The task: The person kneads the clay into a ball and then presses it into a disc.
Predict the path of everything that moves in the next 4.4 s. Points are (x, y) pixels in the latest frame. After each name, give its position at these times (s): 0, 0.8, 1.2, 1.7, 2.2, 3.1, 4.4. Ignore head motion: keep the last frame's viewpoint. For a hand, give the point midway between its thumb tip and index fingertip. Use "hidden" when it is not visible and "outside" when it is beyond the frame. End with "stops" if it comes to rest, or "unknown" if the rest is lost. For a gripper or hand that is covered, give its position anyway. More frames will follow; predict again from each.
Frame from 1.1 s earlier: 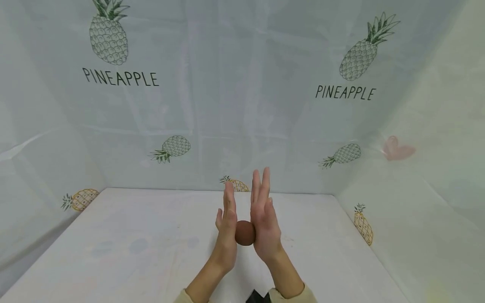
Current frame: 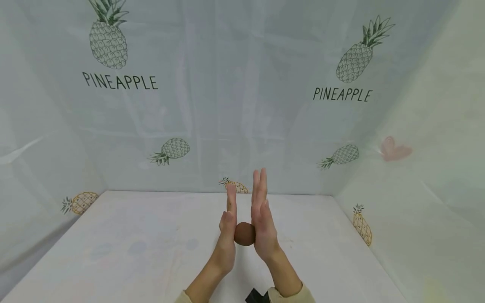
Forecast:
brown clay ball: (245, 234) (227, 232) (245, 233) (225, 233) (242, 235) (244, 235) (236, 234)
left hand: (227, 200) (209, 190) (229, 199) (206, 188) (227, 198) (228, 199) (223, 194)
right hand: (265, 185) (253, 189) (268, 185) (246, 191) (261, 186) (265, 183) (257, 186)

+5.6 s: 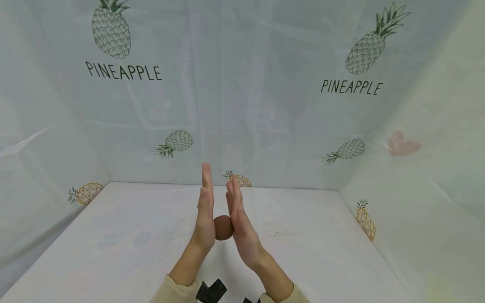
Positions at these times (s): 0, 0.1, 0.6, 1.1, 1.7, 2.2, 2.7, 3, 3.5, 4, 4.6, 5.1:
brown clay ball: (223, 227) (224, 227) (247, 226) (252, 226) (229, 226) (244, 227) (247, 227) (232, 228) (235, 227) (250, 227) (227, 227) (227, 226)
left hand: (205, 177) (205, 178) (237, 192) (240, 194) (214, 182) (229, 190) (234, 191) (216, 183) (221, 185) (235, 192) (209, 181) (210, 181)
right hand: (239, 190) (241, 190) (270, 179) (269, 177) (243, 187) (266, 181) (264, 180) (247, 187) (255, 185) (270, 178) (241, 188) (246, 188)

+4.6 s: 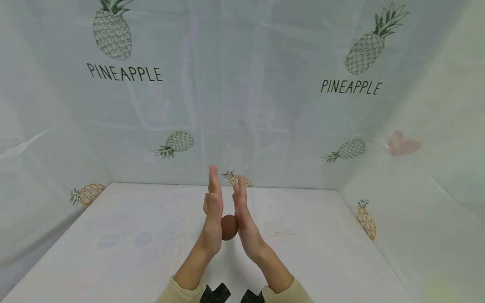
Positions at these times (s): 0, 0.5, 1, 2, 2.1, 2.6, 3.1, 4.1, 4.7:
brown clay ball: (229, 227) (229, 226) (251, 226) (227, 226) (228, 225) (248, 226) (246, 227) (235, 228) (242, 229)
left hand: (211, 181) (211, 181) (239, 193) (207, 181) (209, 182) (235, 193) (234, 193) (221, 186) (232, 190)
right hand: (243, 188) (248, 188) (272, 178) (245, 187) (251, 186) (280, 178) (265, 181) (258, 183) (258, 183)

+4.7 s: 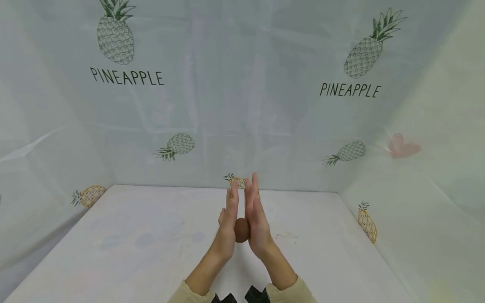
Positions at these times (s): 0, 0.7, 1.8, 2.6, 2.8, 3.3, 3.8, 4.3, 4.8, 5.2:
brown clay ball: (242, 230) (238, 229) (236, 230) (236, 231) (229, 231) (243, 231) (234, 230) (227, 231) (239, 230) (221, 231)
left hand: (232, 192) (222, 188) (222, 189) (222, 188) (213, 184) (230, 193) (218, 186) (210, 182) (227, 188) (202, 180)
right hand: (258, 185) (265, 184) (260, 184) (255, 186) (251, 189) (272, 182) (251, 189) (248, 190) (260, 185) (240, 194)

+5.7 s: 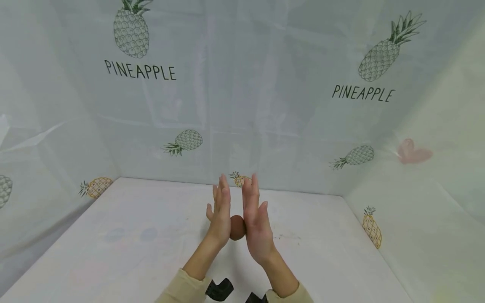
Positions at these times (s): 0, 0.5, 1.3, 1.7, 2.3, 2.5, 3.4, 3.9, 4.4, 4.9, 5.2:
brown clay ball: (237, 227) (254, 229) (236, 228) (251, 228) (251, 229) (243, 228) (257, 231) (239, 230) (251, 231) (245, 230) (241, 229)
left hand: (223, 184) (245, 192) (219, 181) (239, 192) (238, 189) (228, 184) (246, 193) (225, 182) (241, 189) (234, 185) (227, 184)
right hand: (262, 187) (280, 182) (261, 187) (281, 182) (272, 184) (264, 187) (280, 182) (257, 190) (274, 185) (263, 187) (263, 188)

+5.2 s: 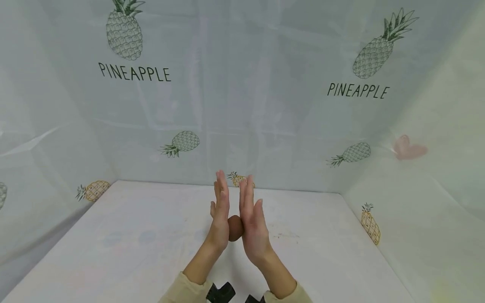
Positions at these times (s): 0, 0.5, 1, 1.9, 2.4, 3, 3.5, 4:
brown clay ball: (236, 228) (249, 229) (234, 229) (248, 229) (242, 227) (247, 229) (244, 227) (251, 228)
left hand: (222, 184) (238, 190) (222, 183) (239, 190) (229, 187) (237, 189) (232, 188) (241, 192)
right hand: (257, 187) (270, 183) (254, 188) (264, 184) (266, 184) (263, 185) (266, 184) (271, 182)

